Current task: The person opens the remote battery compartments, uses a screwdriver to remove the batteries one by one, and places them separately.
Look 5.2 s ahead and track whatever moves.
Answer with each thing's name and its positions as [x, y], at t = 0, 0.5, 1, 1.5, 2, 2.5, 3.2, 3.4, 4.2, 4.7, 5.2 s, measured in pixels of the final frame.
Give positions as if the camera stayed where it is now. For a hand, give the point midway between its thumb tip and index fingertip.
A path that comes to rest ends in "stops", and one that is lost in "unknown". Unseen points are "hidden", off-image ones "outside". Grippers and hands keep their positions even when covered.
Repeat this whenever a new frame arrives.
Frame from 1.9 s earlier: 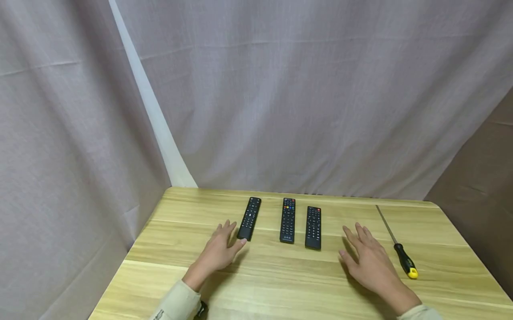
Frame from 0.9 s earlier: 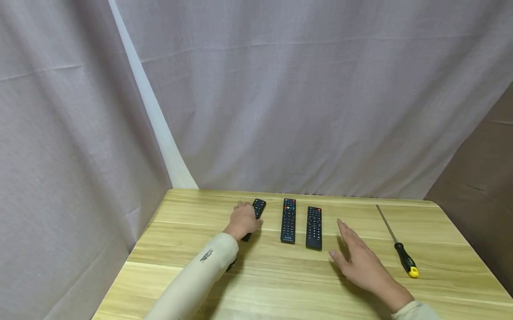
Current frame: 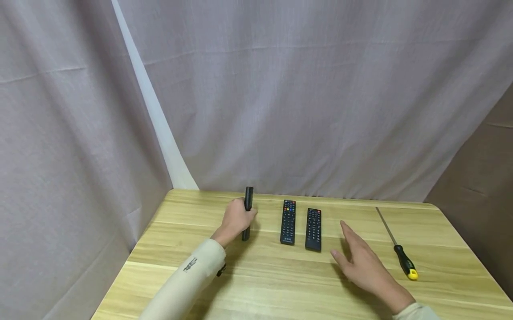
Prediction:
black remote control: [248, 213] [246, 215] [243, 223] [243, 225] [249, 226] [261, 228] [267, 225] [266, 225] [268, 225] stops
black battery cover: hidden [258, 232] [256, 238] [257, 240] [263, 241] [274, 244] [281, 240] [280, 239] [283, 239] stops
left hand: [261, 211] [258, 212] [254, 218] [254, 220] [260, 220] [272, 222] [278, 218] [277, 218] [277, 219] stops
right hand: [343, 233] [339, 233] [334, 235] [329, 237] [316, 247] [298, 248] [291, 236] [290, 236] [288, 240] stops

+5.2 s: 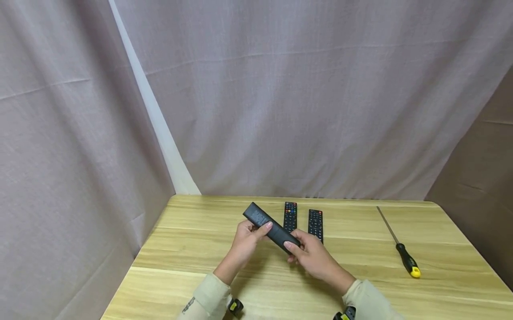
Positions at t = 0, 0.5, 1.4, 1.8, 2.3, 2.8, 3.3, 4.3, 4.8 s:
black remote control: [272, 228] [273, 226] [274, 224] [273, 224] [272, 226] [266, 225] [264, 226] [248, 224] [235, 224]
blue and silver battery: hidden hidden hidden hidden hidden hidden hidden [262, 237] [249, 235]
left hand: [280, 223] [281, 221] [283, 220] [281, 220] [281, 222] [275, 221] [273, 221] [258, 221] [245, 220]
right hand: [293, 243] [293, 240] [291, 239] [290, 240] [290, 241] [292, 241] [292, 241] [300, 242] [304, 243]

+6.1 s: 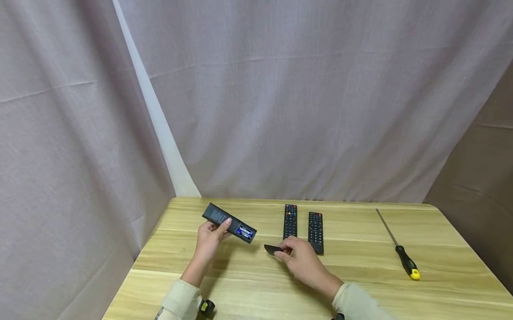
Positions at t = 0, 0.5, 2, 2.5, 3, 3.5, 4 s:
black battery cover: [274, 251] [266, 264] [263, 259] [264, 252] [265, 245] [266, 240] [265, 241]
right hand: [284, 253] [273, 269] [272, 269] [271, 260] [271, 253] [272, 247] [273, 247]

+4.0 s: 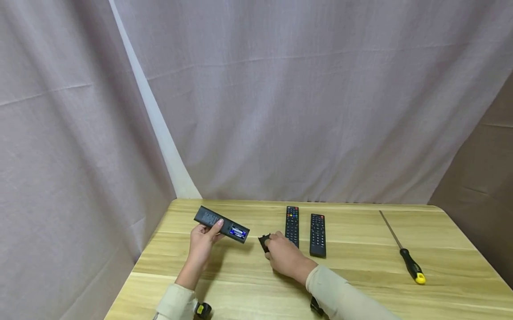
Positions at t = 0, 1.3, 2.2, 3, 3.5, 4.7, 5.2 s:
screwdriver with black and yellow handle: [403, 249] [403, 249] [403, 249] [406, 252] [407, 253] [397, 245] [382, 236]
right hand: [274, 250] [326, 258] [379, 247] [409, 251] [412, 257] [407, 249] [389, 238]

